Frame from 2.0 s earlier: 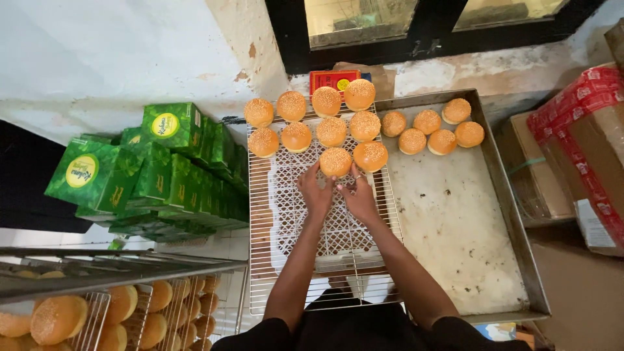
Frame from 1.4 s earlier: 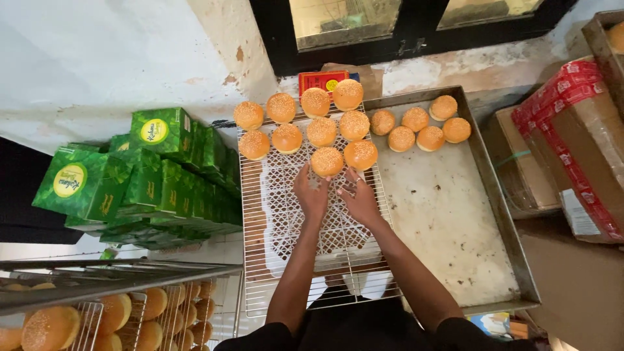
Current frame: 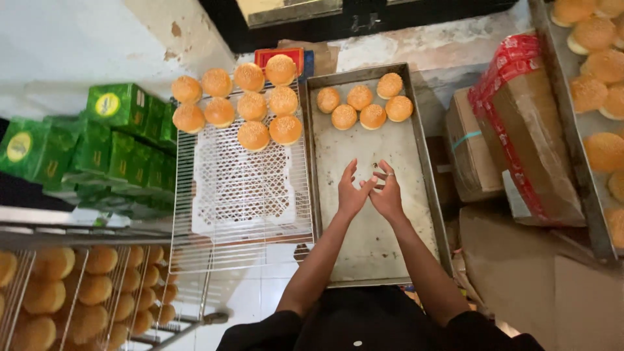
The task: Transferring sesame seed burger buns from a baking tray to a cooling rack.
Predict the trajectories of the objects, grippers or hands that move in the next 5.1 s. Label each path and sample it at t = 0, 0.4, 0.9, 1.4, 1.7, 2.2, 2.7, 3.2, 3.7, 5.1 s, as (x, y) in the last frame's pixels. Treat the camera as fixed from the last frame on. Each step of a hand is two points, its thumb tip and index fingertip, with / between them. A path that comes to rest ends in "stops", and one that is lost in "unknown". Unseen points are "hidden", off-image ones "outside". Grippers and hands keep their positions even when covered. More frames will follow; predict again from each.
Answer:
sesame seed bun: (372, 116) (372, 116) (372, 116) (371, 112) (374, 116) (381, 125) (374, 139) (320, 158) (250, 167) (219, 146)
left hand: (374, 179)/(355, 159) (377, 154)/(358, 140) (369, 135)/(354, 123) (373, 131)/(358, 112) (377, 133)/(362, 115) (390, 139)/(361, 122) (383, 152)/(357, 134) (331, 174)/(302, 157) (260, 180)/(234, 167) (227, 162)/(202, 143)
right hand: (361, 181)/(382, 160) (366, 158)/(383, 138) (365, 141)/(379, 121) (370, 136)/(380, 111) (371, 138)/(385, 115) (379, 142)/(403, 117) (367, 155)/(393, 130) (316, 175)/(336, 148) (247, 184)/(260, 154) (229, 164)/(233, 142)

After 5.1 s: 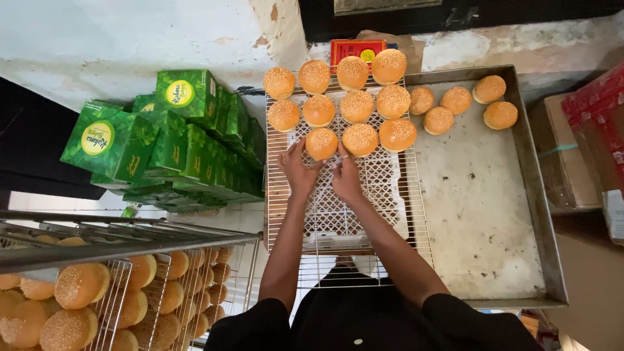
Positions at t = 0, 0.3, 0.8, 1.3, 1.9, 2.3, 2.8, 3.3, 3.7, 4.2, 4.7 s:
sesame seed bun: (500, 115) (500, 115) (500, 115) (500, 115) (500, 115) (500, 115) (500, 115) (500, 115) (504, 121) (505, 128) (497, 160)
left hand: (328, 161)/(303, 138) (329, 162)/(304, 139) (331, 162)/(305, 139) (331, 161)/(302, 139) (377, 194)/(349, 182) (520, 214)/(504, 190) (531, 183)/(510, 161) (500, 138)/(474, 120) (503, 132)/(476, 117) (507, 140)/(484, 125) (493, 175)/(471, 157)
right hand: (334, 164)/(340, 140) (335, 165)/(342, 140) (336, 168)/(345, 142) (368, 194)/(373, 176) (448, 208)/(448, 192) (512, 212)/(542, 187) (513, 181)/(546, 161) (477, 144)/(504, 129) (484, 143)/(509, 126) (490, 153)/(512, 134) (489, 175)/(512, 160)

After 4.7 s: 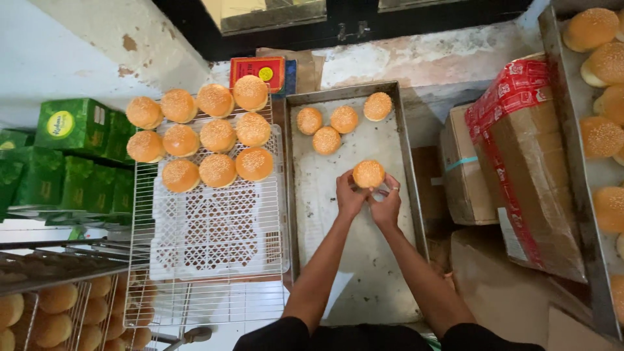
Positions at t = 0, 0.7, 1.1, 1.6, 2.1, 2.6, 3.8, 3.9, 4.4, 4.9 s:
sesame seed bun: (369, 175) (310, 219) (239, 227) (165, 231) (147, 202) (153, 183) stops
left hand: (373, 189)/(354, 171) (310, 239)/(287, 209) (243, 248)/(222, 223) (171, 248)/(146, 231) (145, 217)/(130, 202) (158, 199)/(131, 182) (140, 216)/(122, 202) (142, 219)/(126, 204) (235, 246)/(214, 216) (315, 246)/(297, 217)
right hand: (365, 190)/(387, 174) (313, 239)/(333, 213) (246, 248)/(261, 219) (173, 249)/(179, 219) (156, 226)/(165, 194) (156, 217)/(172, 182) (154, 231)/(160, 193) (158, 229)/(165, 194) (215, 249)/(237, 209) (300, 248)/(329, 212)

